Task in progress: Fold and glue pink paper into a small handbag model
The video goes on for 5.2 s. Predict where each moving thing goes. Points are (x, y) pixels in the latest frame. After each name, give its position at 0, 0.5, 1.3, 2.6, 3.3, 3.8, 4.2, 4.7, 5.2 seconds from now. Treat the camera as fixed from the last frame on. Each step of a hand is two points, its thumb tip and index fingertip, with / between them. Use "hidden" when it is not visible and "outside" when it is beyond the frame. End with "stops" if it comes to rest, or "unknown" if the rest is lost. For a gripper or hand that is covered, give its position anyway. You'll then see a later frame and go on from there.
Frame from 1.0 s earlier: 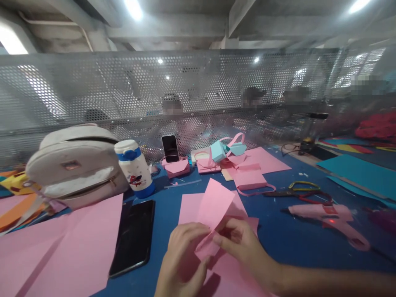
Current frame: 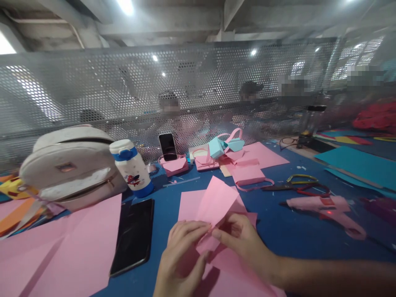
left hand: (206, 248)/(212, 229) (205, 243)/(206, 227) (203, 240)/(203, 231) (202, 237)/(203, 242) (202, 239)/(202, 242) (202, 240)/(201, 238) (203, 250)/(203, 242) (201, 248)/(201, 249) (196, 242)/(197, 251)
right hand: (211, 231)/(212, 230) (210, 231)/(209, 232) (210, 237)/(209, 236) (206, 241)/(204, 232) (207, 244)/(205, 235) (207, 240)/(204, 233) (208, 236)/(206, 232) stops

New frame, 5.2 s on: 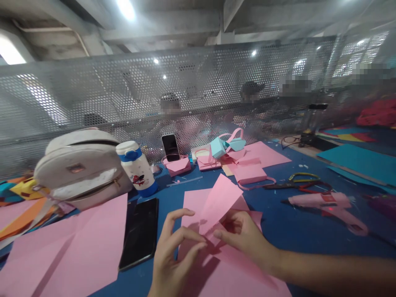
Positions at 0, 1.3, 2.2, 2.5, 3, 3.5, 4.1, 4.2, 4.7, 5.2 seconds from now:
left hand: (200, 237)/(201, 244) (197, 229)/(198, 230) (201, 231)/(192, 228) (196, 250)/(199, 255) (191, 246)/(200, 246) (185, 254)/(198, 248) (205, 245)/(210, 229) (208, 247)/(214, 230) (209, 244)/(216, 230) (207, 241)/(215, 236)
right hand: (212, 232)/(210, 225) (212, 230)/(212, 226) (212, 228)/(214, 231) (212, 227)/(213, 227) (212, 228)/(213, 228) (211, 228)/(213, 229) (211, 230)/(213, 231) (211, 230)/(213, 231) (211, 232)/(215, 232) (210, 237)/(213, 236)

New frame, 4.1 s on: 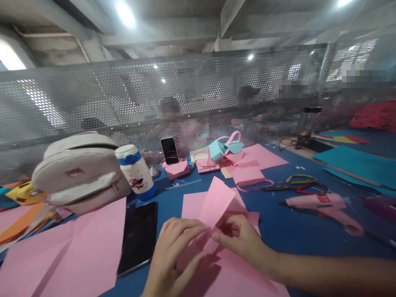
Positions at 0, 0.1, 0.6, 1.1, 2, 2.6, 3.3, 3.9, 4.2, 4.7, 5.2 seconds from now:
folded pink paper piece: (215, 229) (215, 230) (216, 231) (216, 234) (216, 241) (218, 241) (219, 240) (221, 241) (223, 243) stops
left hand: (204, 248)/(209, 232) (207, 250)/(213, 232) (208, 247)/(215, 233) (206, 244)/(214, 239) (208, 251)/(185, 200) (210, 244)/(189, 203) (211, 243)/(190, 202) (212, 244)/(192, 202) (214, 246)/(195, 203) (214, 248)/(198, 205) (214, 249)/(197, 206)
right hand: (210, 232)/(212, 234) (210, 233)/(212, 234) (210, 235)/(214, 235) (209, 239)/(212, 239) (213, 226)/(214, 225) (214, 226)/(208, 218) (216, 220)/(211, 218) (219, 218)/(214, 217) (220, 220)/(216, 220) (220, 218)/(218, 223) (219, 221)/(217, 223)

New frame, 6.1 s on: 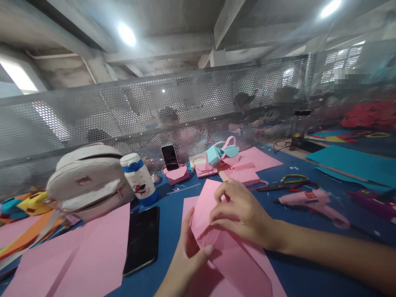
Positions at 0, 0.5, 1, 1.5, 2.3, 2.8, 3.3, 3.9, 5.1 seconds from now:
folded pink paper piece: (218, 238) (217, 238) (217, 240) (218, 242) (218, 239) (222, 248) stops
left hand: (209, 239)/(197, 207) (209, 240)/(196, 206) (212, 244)/(195, 206) (208, 248)/(197, 208) (205, 247)/(198, 210) (210, 262)/(203, 213) (212, 266)/(208, 218) (215, 266)/(212, 221) (213, 267)/(211, 222)
right hand: (211, 217)/(211, 221) (211, 221)/(209, 224) (210, 221)/(209, 224) (209, 222)/(210, 226) (210, 224)/(214, 226) (210, 231)/(214, 230) (212, 240)/(212, 236) (213, 239)/(216, 241) (212, 239)/(214, 237)

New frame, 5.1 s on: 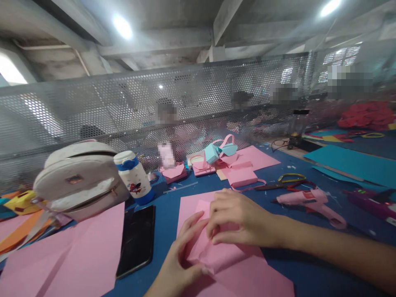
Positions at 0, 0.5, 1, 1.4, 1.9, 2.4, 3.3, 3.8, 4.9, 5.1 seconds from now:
folded pink paper piece: (220, 254) (221, 252) (219, 255) (220, 257) (220, 258) (217, 258) (214, 258) (214, 259) stops
left hand: (209, 272)/(208, 223) (209, 262)/(203, 218) (208, 256)/(199, 218) (214, 275)/(205, 230) (213, 272)/(215, 265) (212, 259)/(216, 262) (187, 238)/(204, 229) (197, 234)/(206, 232) (203, 256)/(196, 266) (207, 264)/(193, 269)

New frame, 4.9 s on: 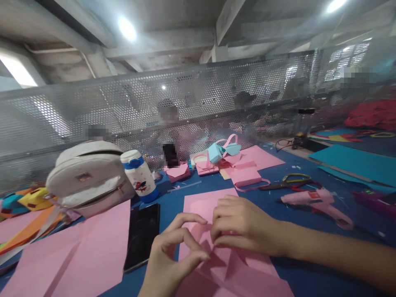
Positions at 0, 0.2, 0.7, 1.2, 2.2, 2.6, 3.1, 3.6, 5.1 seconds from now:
left hand: (209, 251)/(202, 260) (213, 258)/(199, 263) (208, 249)/(205, 261) (201, 234)/(200, 251) (206, 240)/(212, 246) (209, 246)/(208, 252) (208, 245)/(217, 248) (210, 248)/(209, 250) (206, 239)/(201, 250)
right hand: (211, 244)/(215, 242) (210, 244)/(215, 242) (211, 244)/(215, 240) (212, 241)/(216, 238) (212, 239)/(215, 236) stops

